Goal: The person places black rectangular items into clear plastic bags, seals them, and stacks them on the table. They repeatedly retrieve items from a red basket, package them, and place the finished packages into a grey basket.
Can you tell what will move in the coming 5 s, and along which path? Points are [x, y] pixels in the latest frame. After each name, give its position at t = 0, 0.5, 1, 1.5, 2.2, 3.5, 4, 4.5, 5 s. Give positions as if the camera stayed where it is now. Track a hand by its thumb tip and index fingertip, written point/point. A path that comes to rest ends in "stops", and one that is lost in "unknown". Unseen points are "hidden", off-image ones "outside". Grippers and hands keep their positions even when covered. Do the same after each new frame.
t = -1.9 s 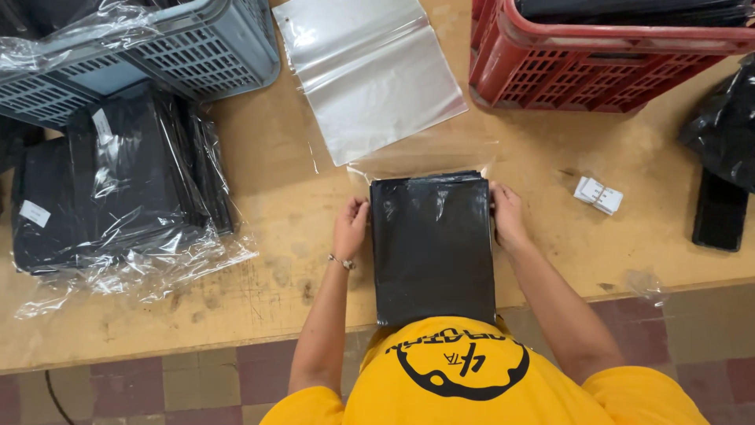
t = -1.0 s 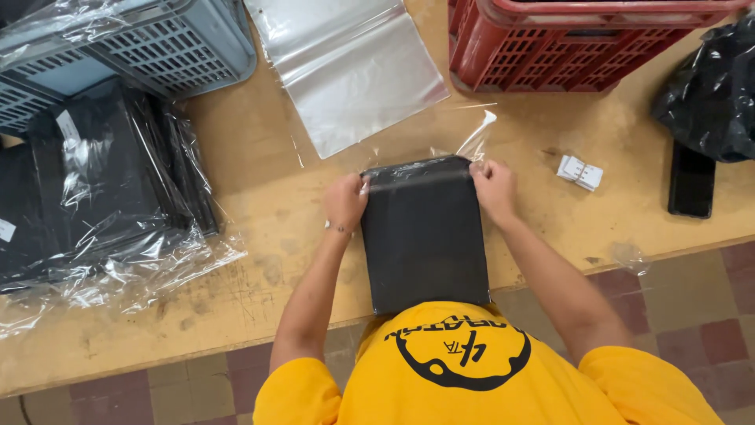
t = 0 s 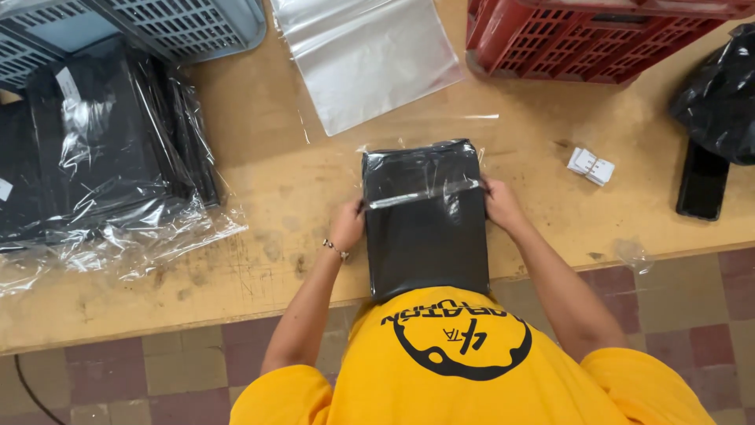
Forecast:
stack of folded black plastic bags: [426, 221] [420, 217] [431, 206] [388, 123] [372, 174] stops
clear plastic bag: [421, 175] [418, 203] [429, 198] [387, 84] [383, 189] [389, 193] [389, 193] [389, 193] [382, 184]
bundle of white labels: [591, 166] [591, 166] [591, 166] [591, 166] [580, 163] [616, 222] [598, 195] [610, 181] [610, 181]
single white label: hidden hidden hidden hidden hidden hidden [554, 199] [516, 257] [463, 304]
left hand: [365, 208]/[368, 198] [369, 281]/[369, 279] [365, 267]/[365, 279] [212, 35]/[202, 90] [377, 286]/[376, 281] [599, 221]/[601, 220] [537, 203]/[535, 207] [517, 261]/[508, 261] [398, 261]/[391, 263]
right hand: [481, 190]/[467, 181] [492, 257]/[484, 242] [507, 245]/[504, 242] [581, 31]/[582, 52] [556, 185]/[571, 159] [598, 227]/[627, 216] [594, 208]/[619, 193] [520, 257]/[522, 256] [470, 300]/[474, 296]

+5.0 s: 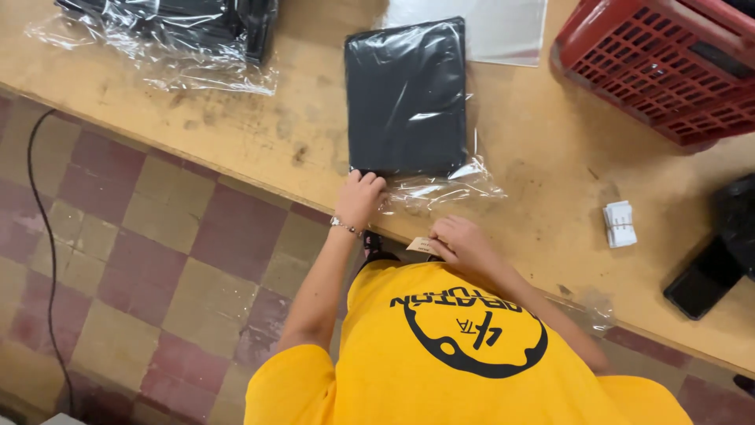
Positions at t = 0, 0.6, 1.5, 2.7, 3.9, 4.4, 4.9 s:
stack of folded black plastic bags: [406, 99] [406, 99] [407, 122] [59, 92] [33, 28] hidden hidden
clear plastic bag: [410, 116] [404, 113] [393, 141] [28, 91] [44, 31] hidden hidden
single white label: [421, 246] [372, 158] [373, 114] outside [1, 14] hidden hidden
left hand: [387, 195]/[379, 190] [366, 198]/[359, 198] [359, 179]/[346, 175] [109, 166]/[112, 158] [112, 94]/[121, 110] [264, 100]/[259, 100] [532, 75]/[534, 69]
right hand: [429, 245]/[434, 245] [396, 171]/[400, 170] [476, 203]/[484, 226] [156, 96]/[157, 72] [223, 140]/[219, 133] [368, 133]/[362, 126] [702, 88]/[704, 85]

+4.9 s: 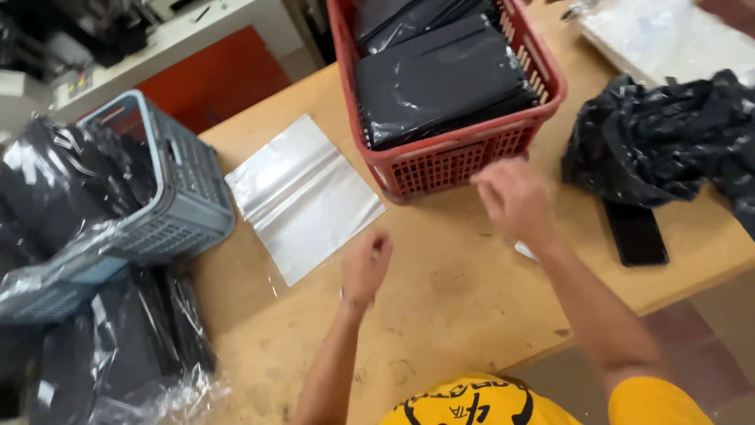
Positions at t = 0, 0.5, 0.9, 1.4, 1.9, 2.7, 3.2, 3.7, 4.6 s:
stack of folded black plastic bags: [440, 85] [435, 81] [432, 79] [442, 68] [428, 62] [434, 282] [426, 288] [429, 289] [422, 288]
left hand: [389, 243]/[387, 238] [399, 121]/[371, 109] [384, 106]/[368, 123] [405, 65]/[379, 82] [410, 28]/[386, 26] [439, 378]/[431, 378] [330, 292]/[325, 284] [385, 375]/[381, 332] [369, 323]/[363, 319]
right hand: [475, 183]/[474, 180] [471, 127]/[467, 60] [474, 118]/[473, 58] [480, 111]/[481, 56] [496, 140]/[437, 144] [486, 221]/[482, 226] [472, 316]/[489, 291] [452, 367]/[479, 351] [459, 342]/[478, 348]

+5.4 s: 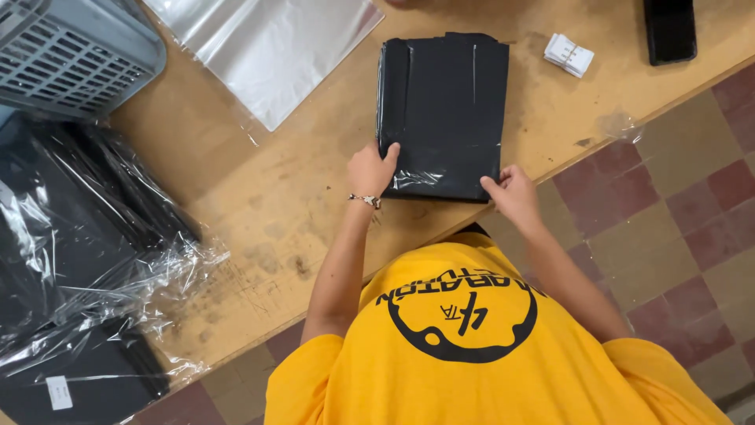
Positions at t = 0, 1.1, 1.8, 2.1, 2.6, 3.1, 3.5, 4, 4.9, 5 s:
stack of folded black plastic bags: [442, 117] [443, 113] [357, 172] [297, 199] [293, 197] [293, 197] hidden hidden hidden hidden
stack of folded black plastic bags: hidden hidden [441, 118] [441, 118] [439, 125] [322, 155] [296, 194] [297, 201] stops
left hand: [399, 146]/[381, 153] [443, 201]/[442, 171] [347, 256]/[356, 249] [310, 282]/[311, 264] [400, 162]/[377, 158] [296, 238]/[285, 237] [269, 252]/[275, 257] [269, 261]/[253, 260] outside outside
right hand: [484, 179]/[500, 179] [490, 173]/[507, 171] [372, 153]/[381, 119] [353, 166]/[348, 150] [472, 165]/[484, 163] [381, 139]/[379, 107] [330, 159]/[340, 154] [350, 148]/[358, 130] outside outside

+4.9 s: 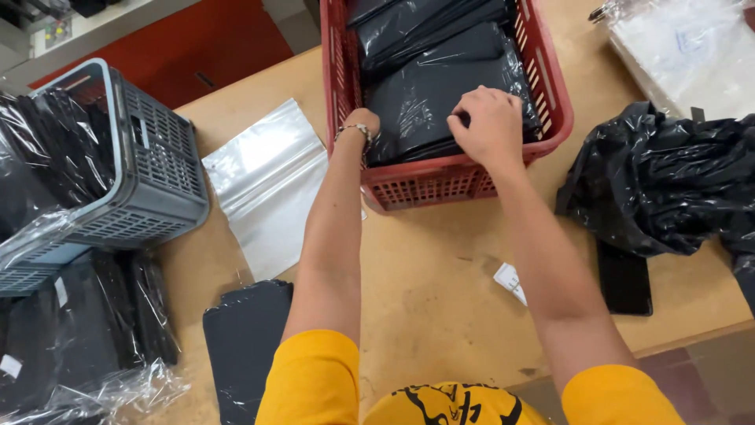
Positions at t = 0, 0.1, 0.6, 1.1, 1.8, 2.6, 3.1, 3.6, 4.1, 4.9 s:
stack of folded black plastic bags: [446, 97] [444, 101] [446, 105] [448, 73] [401, 315] [340, 349] [270, 345] [258, 357] [260, 353] [361, 309]
left hand: [371, 125]/[369, 123] [371, 123]/[367, 125] [373, 121]/[373, 127] [408, 58]/[409, 60] outside outside/[310, 395] [223, 422]/[236, 412] [215, 412]/[226, 410] [209, 422]/[220, 423] [243, 416]/[231, 417]
right hand: [452, 117]/[456, 118] [449, 121]/[456, 120] [454, 117]/[464, 120] [457, 144]/[440, 184] [424, 302]/[428, 289] [322, 379]/[327, 350] [284, 319]/[293, 307] [285, 366]/[312, 370] [291, 346]/[293, 337] [392, 315]/[394, 311]

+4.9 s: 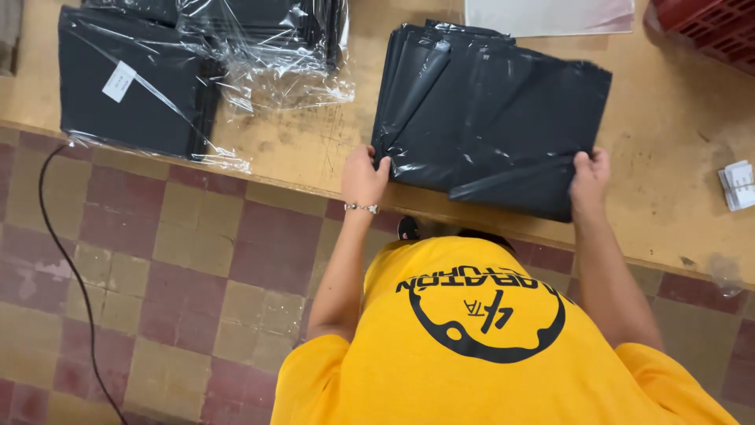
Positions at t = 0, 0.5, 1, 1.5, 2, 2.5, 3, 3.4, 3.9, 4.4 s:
stack of folded black plastic bags: [531, 132] [558, 152] [556, 147] [556, 147] [556, 147] [556, 147] [556, 147] [556, 147] [564, 153] [473, 79]
left hand: [388, 160]/[373, 155] [417, 105]/[394, 80] [411, 67]/[425, 33] [406, 41]/[403, 37] [408, 33]/[408, 29] [423, 46]/[421, 33] [442, 99]/[438, 62] [442, 84]/[414, 38] [490, 126]/[489, 104] [392, 149]/[390, 159]
right hand: [580, 151]/[585, 148] [602, 172]/[619, 169] [407, 144]/[414, 99] [404, 142]/[401, 93] [396, 140]/[406, 79] [395, 132]/[407, 75] [415, 124]/[422, 85] [540, 149]/[584, 126] [595, 140]/[598, 135] [535, 69]/[555, 42]

